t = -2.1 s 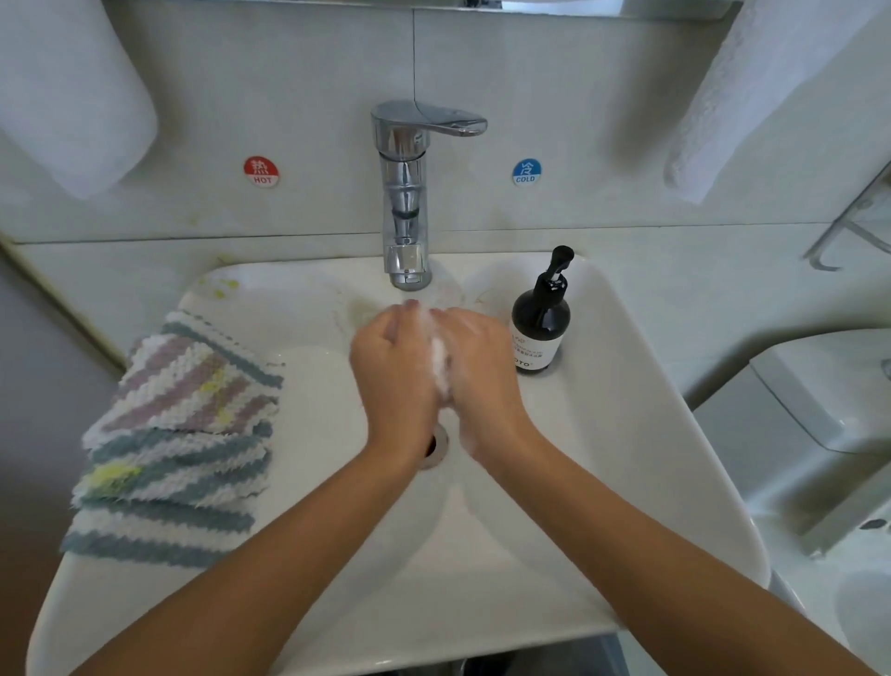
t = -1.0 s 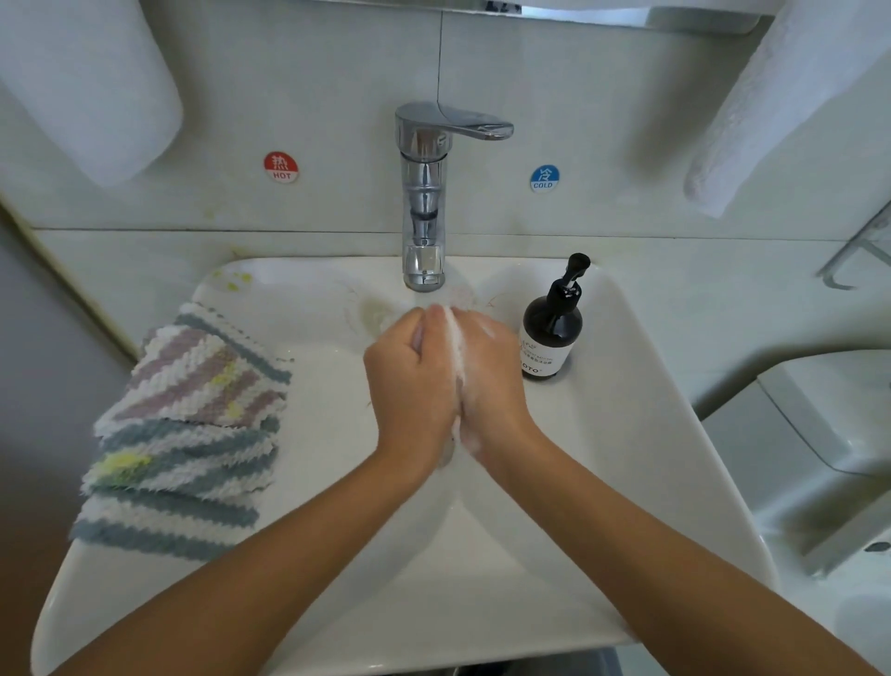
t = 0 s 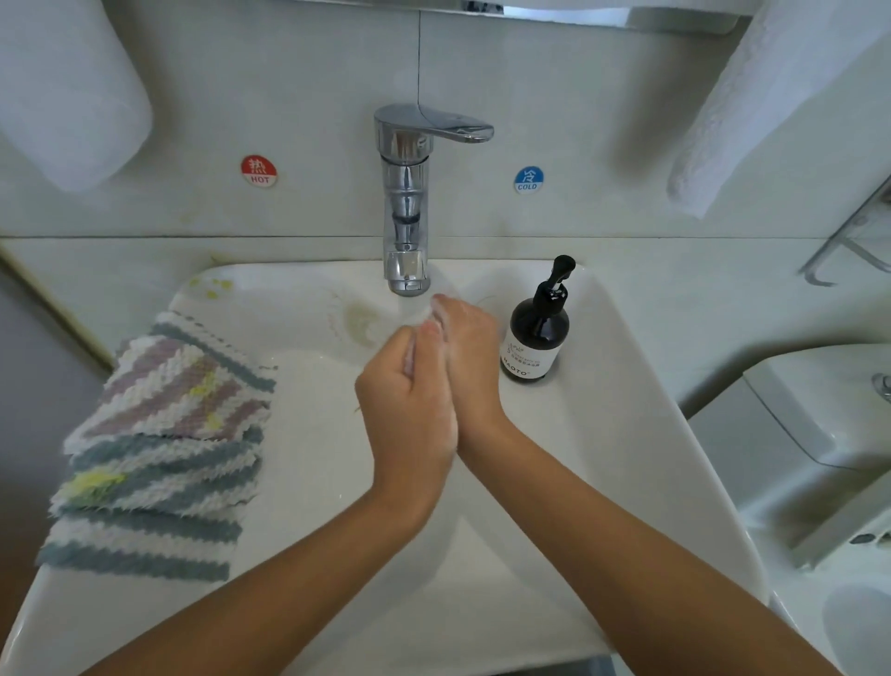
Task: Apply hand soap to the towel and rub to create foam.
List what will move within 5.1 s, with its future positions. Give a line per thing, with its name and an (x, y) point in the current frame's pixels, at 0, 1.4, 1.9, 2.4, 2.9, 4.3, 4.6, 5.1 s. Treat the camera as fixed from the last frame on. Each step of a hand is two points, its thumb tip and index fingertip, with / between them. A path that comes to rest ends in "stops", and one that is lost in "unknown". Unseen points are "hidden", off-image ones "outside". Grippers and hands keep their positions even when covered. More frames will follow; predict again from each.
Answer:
small pink and white towel: (415, 354) (435, 325) (418, 329) (427, 326) (436, 323) (438, 335) (427, 347) (472, 356)
left hand: (419, 321)/(422, 376) (436, 327)/(441, 301) (397, 322)/(408, 313) unknown
right hand: (419, 308)/(421, 320) (426, 323)/(419, 312) (406, 335)/(388, 335) unknown

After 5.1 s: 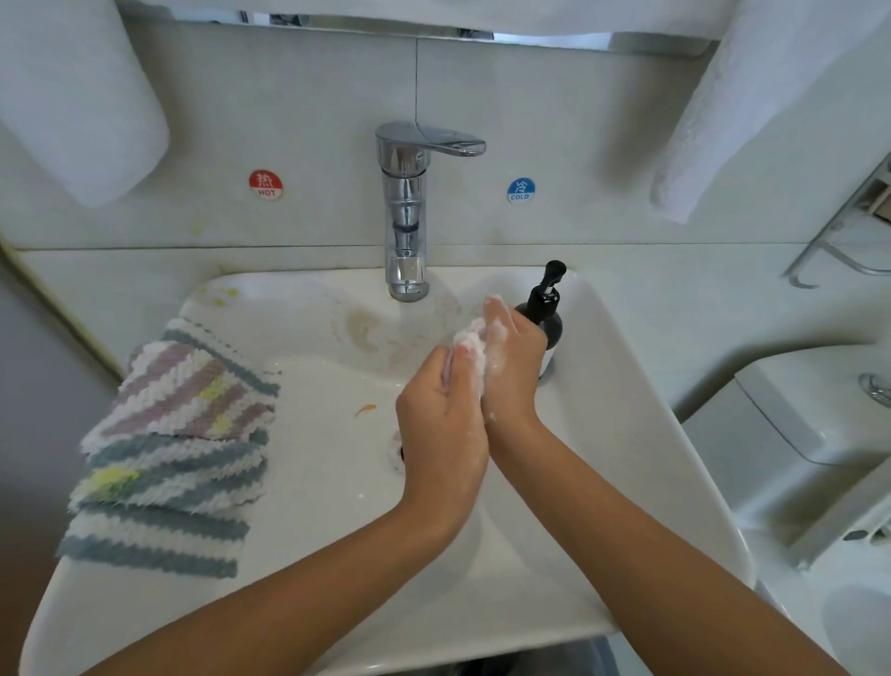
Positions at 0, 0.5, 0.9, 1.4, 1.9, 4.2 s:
small pink and white towel: (469, 355) (443, 352) (409, 351) (428, 343) (458, 355) (443, 343)
left hand: (457, 339)/(480, 385) (425, 349)/(441, 378) (379, 295)/(390, 338) (403, 301)/(405, 345) (435, 344)/(431, 377) (424, 317)/(430, 357)
right hand: (483, 312)/(502, 343) (449, 294)/(454, 339) (397, 342)/(403, 364) (407, 325)/(410, 354) (446, 317)/(465, 349) (436, 319)/(435, 352)

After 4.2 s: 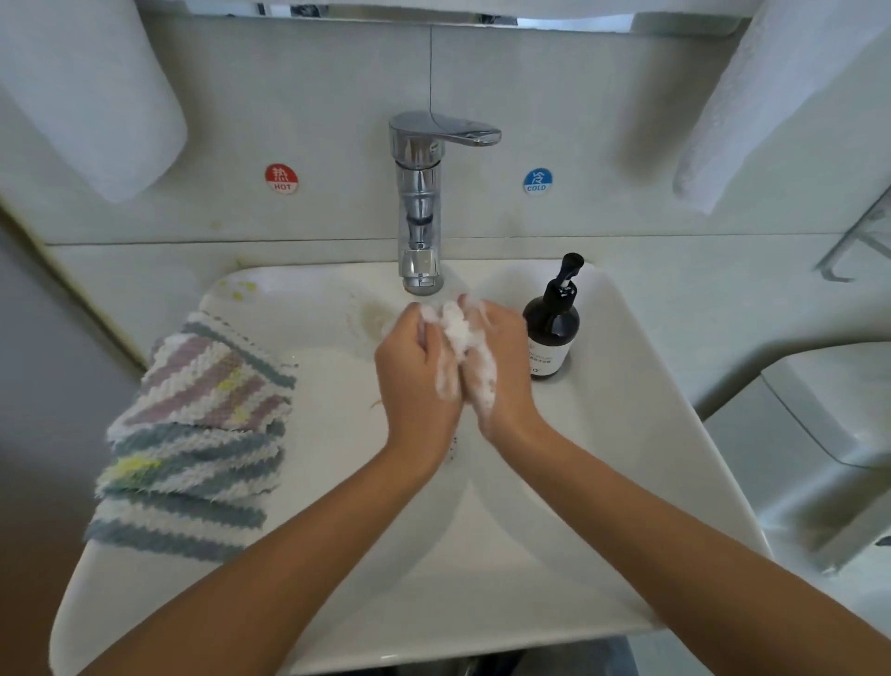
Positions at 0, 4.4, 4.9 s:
small pink and white towel: (457, 337) (426, 334) (444, 335)
left hand: (438, 311)/(444, 351) (398, 312)/(410, 282) (411, 313)/(432, 319)
right hand: (450, 313)/(449, 346) (420, 348)/(399, 345) (448, 323)/(447, 322)

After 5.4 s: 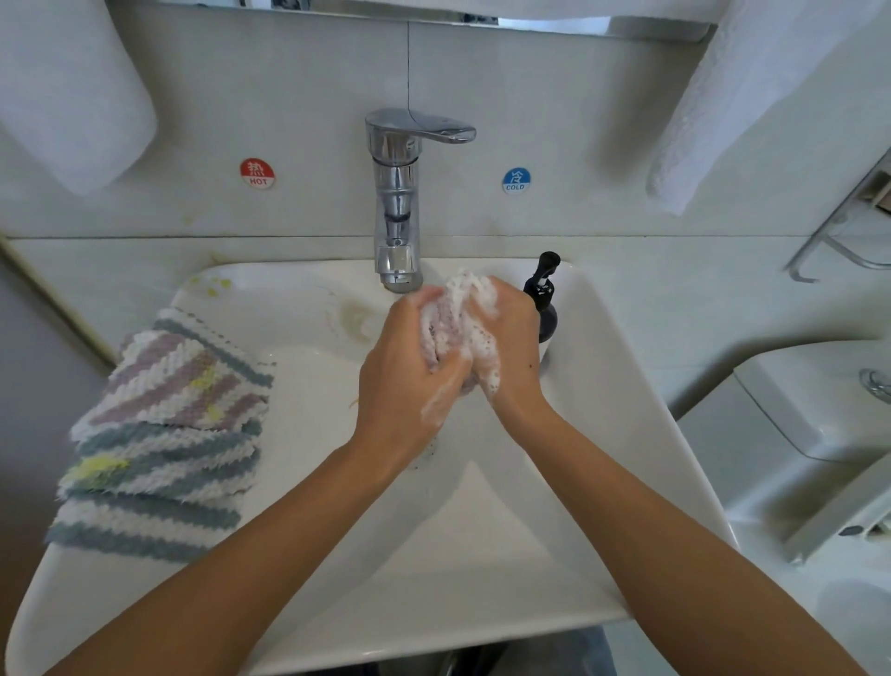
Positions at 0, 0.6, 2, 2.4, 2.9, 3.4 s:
small pink and white towel: (448, 328) (445, 341) (425, 365) (446, 357) (447, 359) (431, 360)
left hand: (465, 337)/(442, 280) (404, 326)/(423, 327) (393, 297)/(413, 330) (433, 318)/(432, 348) (430, 331)/(427, 357) (403, 328)/(409, 353)
right hand: (455, 292)/(460, 304) (447, 285)/(471, 315) (412, 326)/(410, 353) (438, 313)/(441, 335) (438, 325)/(447, 345) (421, 315)/(432, 342)

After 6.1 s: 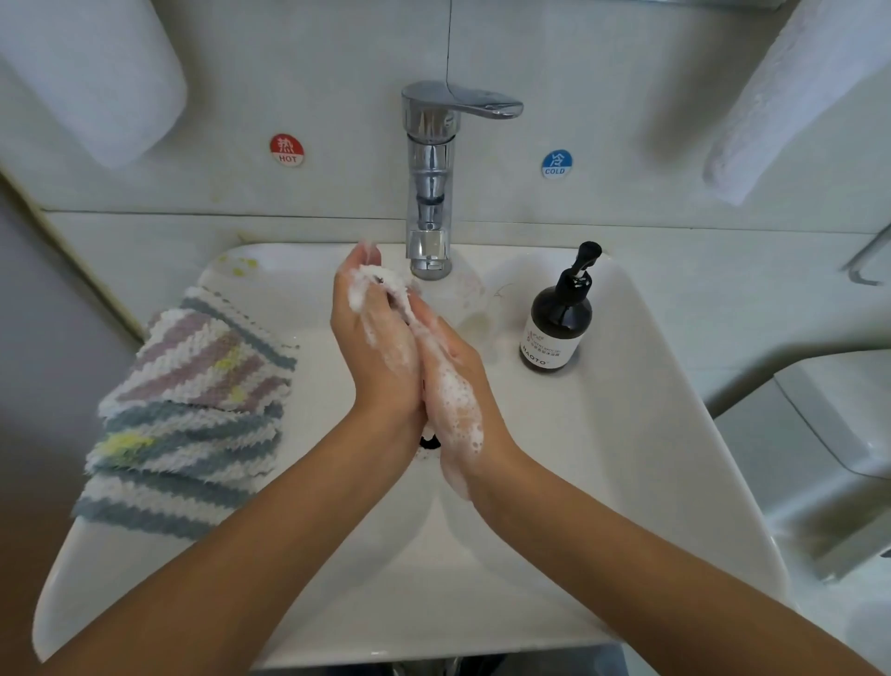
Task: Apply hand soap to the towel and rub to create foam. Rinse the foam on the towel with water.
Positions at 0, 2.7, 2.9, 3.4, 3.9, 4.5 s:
small pink and white towel: (397, 300) (453, 334) (451, 325) (455, 354) (474, 357) (482, 359)
chrome faucet lever handle: (462, 100) (462, 100) (462, 100) (457, 100) (462, 99) (454, 84)
left hand: (370, 270)/(374, 237) (458, 324)/(471, 320) (438, 321)/(449, 332) (435, 316)/(438, 337) (458, 316)/(449, 341) (474, 311)/(471, 340)
right hand: (404, 322)/(378, 304) (448, 298)/(476, 328) (449, 313)/(475, 332) (428, 152)/(467, 97) (478, 86)/(508, 126) (461, 52)/(500, 81)

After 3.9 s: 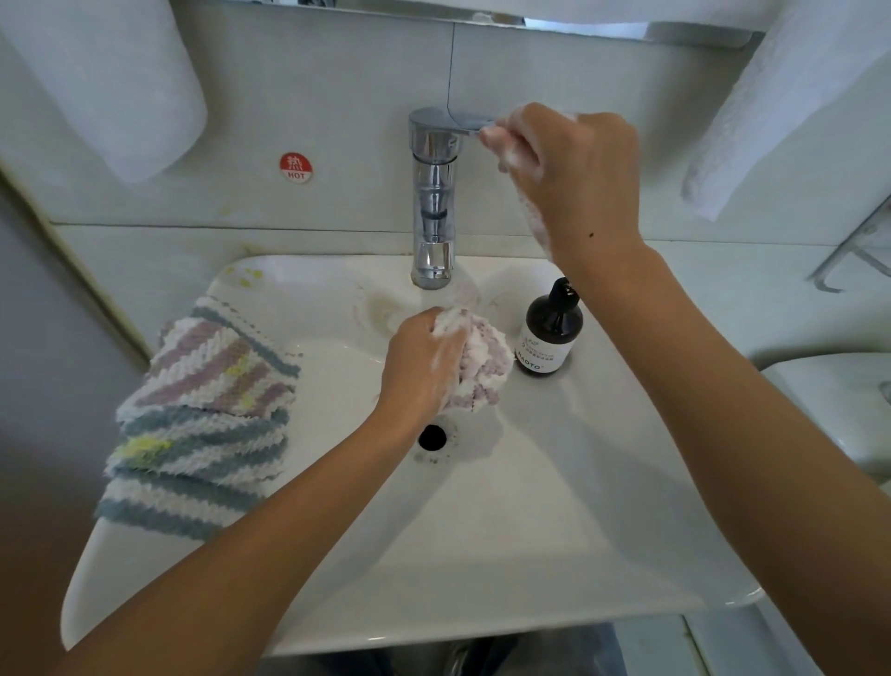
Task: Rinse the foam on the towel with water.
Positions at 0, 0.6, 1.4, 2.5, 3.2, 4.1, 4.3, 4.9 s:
small pink and white towel: (477, 360) (485, 362) (455, 372) (441, 391) (417, 388) (440, 359) (448, 344) (429, 340)
left hand: (462, 322)/(453, 345) (477, 317)/(474, 345) (446, 301)/(462, 322) (422, 312)/(435, 339) (391, 290)/(405, 312) (426, 329)/(434, 355) (431, 317)/(434, 330) (417, 311)/(421, 325)
right hand: (482, 114)/(507, 149) (467, 85)/(500, 110) (451, 308)/(431, 321) (421, 316)/(412, 346) (416, 313)/(407, 304) (438, 324)/(434, 326) (449, 318)/(457, 310) (419, 324)/(419, 324)

